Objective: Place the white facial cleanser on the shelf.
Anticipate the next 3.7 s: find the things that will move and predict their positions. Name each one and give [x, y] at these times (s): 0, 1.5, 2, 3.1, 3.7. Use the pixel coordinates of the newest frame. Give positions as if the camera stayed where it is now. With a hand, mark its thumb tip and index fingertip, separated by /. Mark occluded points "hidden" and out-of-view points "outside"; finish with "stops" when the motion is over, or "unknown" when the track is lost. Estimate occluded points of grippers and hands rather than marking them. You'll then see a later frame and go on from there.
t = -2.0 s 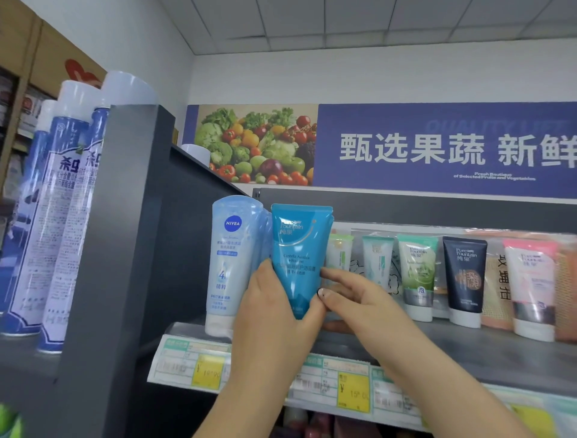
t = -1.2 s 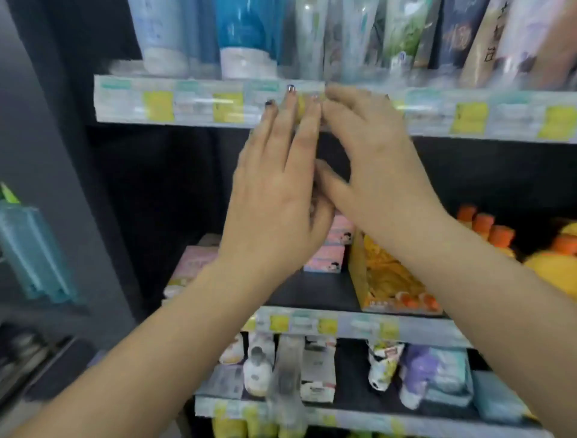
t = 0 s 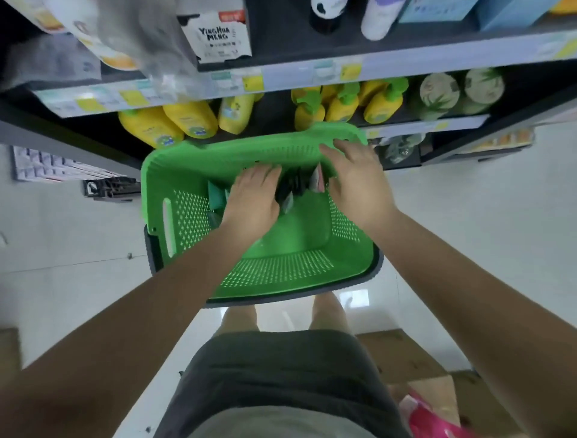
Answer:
white cleanser tube with lime trim: [288, 203] hidden [317, 155] hidden hidden
left hand: [269, 196]/[274, 163] [294, 210]/[293, 216] [315, 145]/[301, 156] unknown
right hand: [342, 182]/[327, 150] [359, 193]/[339, 167] [313, 186]/[308, 109] unknown

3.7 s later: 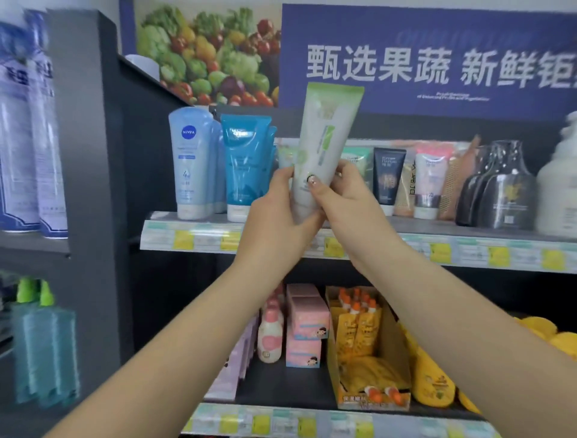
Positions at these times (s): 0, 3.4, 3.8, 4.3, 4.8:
white cleanser tube with lime trim: [322, 149] [294, 170] [294, 169] [311, 193] [311, 193]
left hand: [324, 203]/[308, 169] [290, 203]/[284, 196] [298, 194]/[285, 185] [346, 272]/[342, 224] outside/[357, 435]
right hand: [307, 175]/[311, 159] [291, 190]/[296, 191] [307, 190]/[323, 173] [354, 279]/[343, 238] outside

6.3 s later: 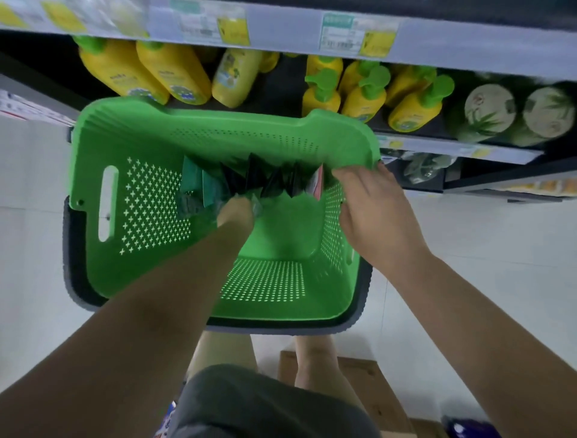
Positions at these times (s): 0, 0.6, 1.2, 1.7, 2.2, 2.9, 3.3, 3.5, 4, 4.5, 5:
white cleanser tube with lime trim: [256, 207] [226, 177] hidden hidden hidden hidden hidden hidden hidden hidden hidden
left hand: [238, 215]/[242, 217] [213, 140]/[193, 161] unknown
right hand: [358, 209]/[343, 173] [342, 183]/[326, 130] unknown

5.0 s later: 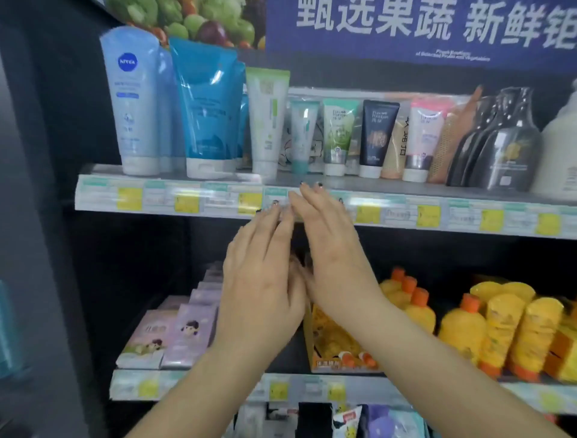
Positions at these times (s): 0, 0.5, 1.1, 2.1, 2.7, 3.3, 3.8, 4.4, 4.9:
white cleanser tube with lime trim: outside outside outside outside outside [308, 372] [311, 83] [260, 94] [265, 102]
left hand: [288, 258]/[286, 207] [270, 434]/[271, 377] outside outside outside [293, 373]/[291, 378] [303, 181]/[308, 113] [277, 150]/[254, 120] [272, 150]/[254, 129]
right hand: [291, 243]/[292, 192] [284, 427]/[279, 365] outside outside outside [271, 434]/[282, 389] [269, 148]/[270, 127] [250, 130]/[266, 123] [257, 136]/[260, 137]

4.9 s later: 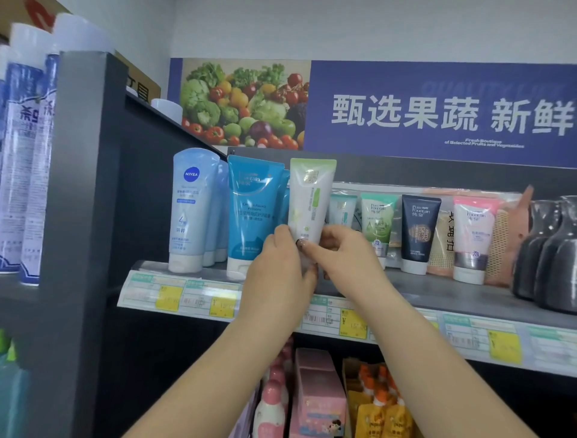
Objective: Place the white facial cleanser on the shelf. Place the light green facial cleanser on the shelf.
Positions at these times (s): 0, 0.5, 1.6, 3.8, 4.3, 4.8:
white cleanser tube with lime trim: [308, 210] [309, 218] [309, 223] stops
left hand: [313, 252]/[296, 232] [310, 248]/[293, 241] outside/[295, 369] unknown
right hand: [299, 239]/[301, 238] [300, 244]/[313, 223] outside/[305, 394] outside outside outside

